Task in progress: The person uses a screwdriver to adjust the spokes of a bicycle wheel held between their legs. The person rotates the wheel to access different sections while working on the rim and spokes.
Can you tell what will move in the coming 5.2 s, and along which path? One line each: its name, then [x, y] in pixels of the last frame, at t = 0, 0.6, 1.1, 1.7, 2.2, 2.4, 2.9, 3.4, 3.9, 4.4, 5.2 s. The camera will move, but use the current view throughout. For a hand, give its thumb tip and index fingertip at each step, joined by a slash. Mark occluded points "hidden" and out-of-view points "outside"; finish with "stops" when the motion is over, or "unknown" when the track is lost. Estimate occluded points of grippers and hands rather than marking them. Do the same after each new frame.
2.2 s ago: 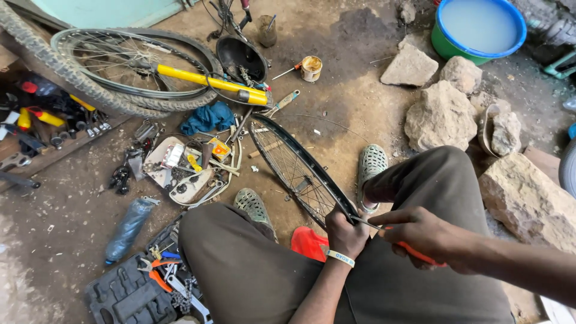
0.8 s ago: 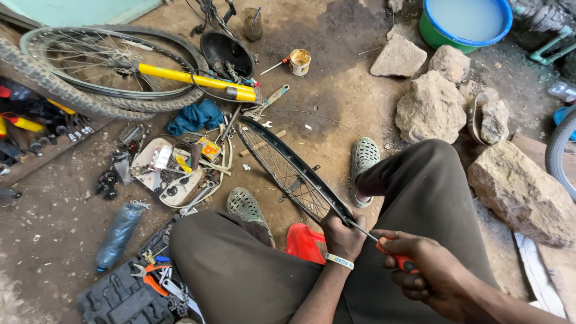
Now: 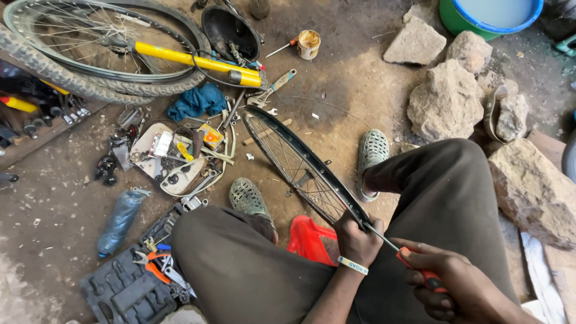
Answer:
black bicycle wheel without tire: [304, 176] [309, 174] [309, 175] [308, 174] [312, 174] [310, 176] [308, 179] [296, 157] [275, 146] [276, 147] [281, 139]
orange-handled screwdriver: [405, 257] [410, 252] [407, 256] [404, 258] [417, 249] [414, 252] [399, 242] [381, 192] [354, 169] [350, 183] [356, 182]
left hand: [369, 218]/[364, 228] [371, 218]/[366, 232] [370, 222]/[364, 236] [369, 222]/[365, 237] [373, 219]/[371, 232] [371, 220]/[370, 232] [363, 213]/[359, 224] [339, 173]/[333, 179] [322, 164]/[317, 170] [322, 165]/[317, 170] [326, 173]/[320, 181]
right hand: [398, 254]/[379, 242] [408, 250]/[391, 242] [406, 255]/[387, 246] [402, 266]/[388, 248] [416, 231]/[406, 240] [413, 242]/[388, 239] [407, 257]/[385, 234] [374, 189]/[363, 181] [339, 167]/[333, 161] [345, 179]/[341, 170] [369, 194]/[351, 187]

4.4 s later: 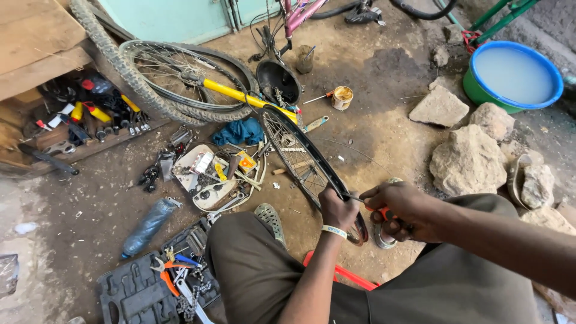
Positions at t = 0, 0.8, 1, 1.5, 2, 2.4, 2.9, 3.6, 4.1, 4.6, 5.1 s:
black bicycle wheel without tire: [311, 173] [316, 167] [318, 165] [316, 165] [330, 199] [339, 215] [342, 200] [339, 193] [340, 192] stops
orange-handled screwdriver: [376, 208] [381, 211] [380, 208] [380, 209] [386, 219] [395, 244] [399, 236] [400, 227] [394, 221] [399, 211] [401, 208]
left hand: [350, 194]/[345, 198] [353, 203]/[347, 209] [354, 202]/[348, 208] [352, 200]/[348, 205] [362, 210]/[359, 214] [370, 232]/[364, 234] [373, 218]/[363, 225] [375, 214]/[363, 220] [375, 211]/[364, 218] stops
right hand: [372, 203]/[368, 197] [393, 222]/[375, 215] [368, 210]/[369, 203] [390, 222]/[373, 212] [381, 226]/[369, 217] [386, 247]/[375, 233] [396, 246]/[393, 233] [407, 238]/[402, 235] [406, 233]/[408, 241] [400, 210]/[393, 208] [399, 210]/[396, 211]

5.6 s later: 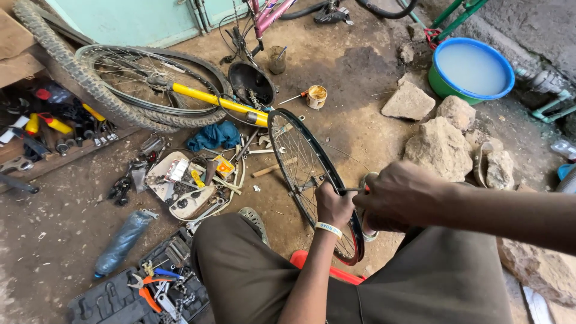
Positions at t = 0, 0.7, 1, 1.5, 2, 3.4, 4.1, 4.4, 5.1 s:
black bicycle wheel without tire: [314, 183] [315, 184] [315, 184] [315, 185] [315, 187] [316, 187] [314, 187] [315, 190] [318, 199]
orange-handled screwdriver: [368, 190] [365, 197] [367, 196] [371, 200] [371, 201] [373, 201] [384, 201] [372, 208] [382, 216]
left hand: [347, 194]/[338, 197] [348, 195]/[341, 201] [347, 196]/[341, 201] [347, 195]/[340, 200] [349, 200]/[342, 205] [351, 200]/[344, 206] [353, 198]/[346, 203] [362, 196]/[339, 199] [350, 198]/[335, 209]
right hand: [377, 223]/[372, 199] [370, 224]/[369, 210] [360, 204]/[359, 194] [371, 206]/[369, 208] [372, 207]/[366, 205] [373, 223]/[375, 205] [386, 211]/[393, 202] [379, 219]/[376, 217] [381, 216]/[380, 217]

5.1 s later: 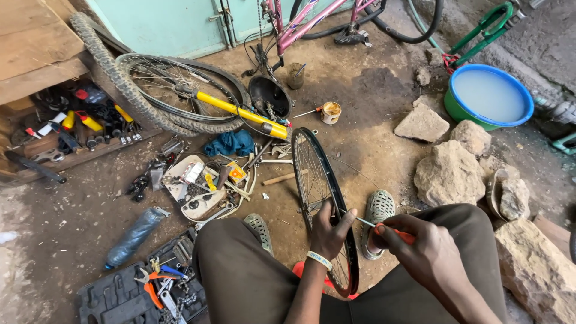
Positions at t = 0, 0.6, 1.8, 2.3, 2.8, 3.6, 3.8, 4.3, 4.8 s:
black bicycle wheel without tire: [323, 209] [322, 207] [316, 194] [321, 196] [326, 199] [322, 199] stops
left hand: [354, 211]/[339, 220] [353, 218]/[347, 221] [355, 214]/[345, 218] [357, 221]/[353, 222] [364, 226]/[360, 227] [359, 227]/[355, 228] [357, 224]/[354, 226] stops
right hand: [382, 229]/[382, 230] [388, 227]/[387, 235] [380, 220]/[384, 225] [380, 222]/[370, 219] [394, 231]/[393, 237] [379, 234]/[373, 232] [397, 241]/[392, 242] [376, 242]/[364, 233] [380, 236]/[370, 228]

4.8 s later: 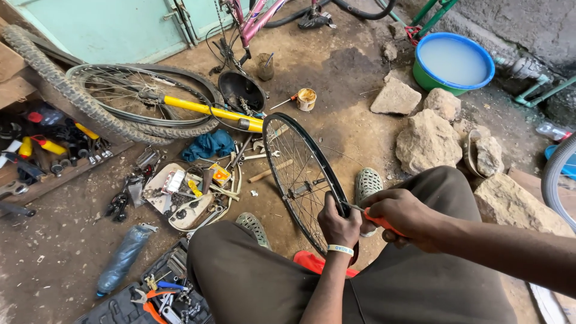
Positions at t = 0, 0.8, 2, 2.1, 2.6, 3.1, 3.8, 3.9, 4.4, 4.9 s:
right hand: [372, 213]/[361, 208] [373, 209]/[368, 213] [389, 222]/[373, 219] [391, 219]/[376, 217] [364, 210]/[355, 211] [367, 215]/[361, 212] [368, 216]/[361, 218] [371, 217]/[368, 216] [373, 228]/[359, 221] [373, 221]/[362, 214]

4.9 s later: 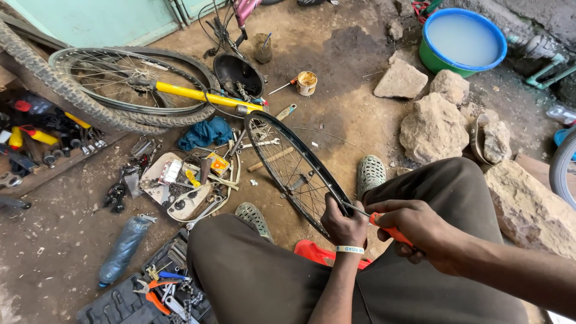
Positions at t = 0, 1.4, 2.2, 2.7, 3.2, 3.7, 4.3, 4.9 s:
orange-handled screwdriver: [376, 220] [376, 216] [381, 207] [382, 212] [383, 215] [382, 211] [387, 213] [382, 210]
left hand: [351, 204]/[343, 212] [352, 205]/[345, 208] [351, 205]/[347, 205] [354, 205]/[348, 205] [357, 205]/[348, 207] [359, 206]/[349, 206] [356, 204]/[351, 202] [355, 207]/[350, 208]
right hand: [379, 220]/[367, 212] [379, 219]/[364, 213] [403, 223]/[383, 214] [382, 214]/[380, 217] [393, 223]/[366, 211] [402, 221]/[377, 215] [392, 216]/[373, 207] [387, 224]/[384, 221]

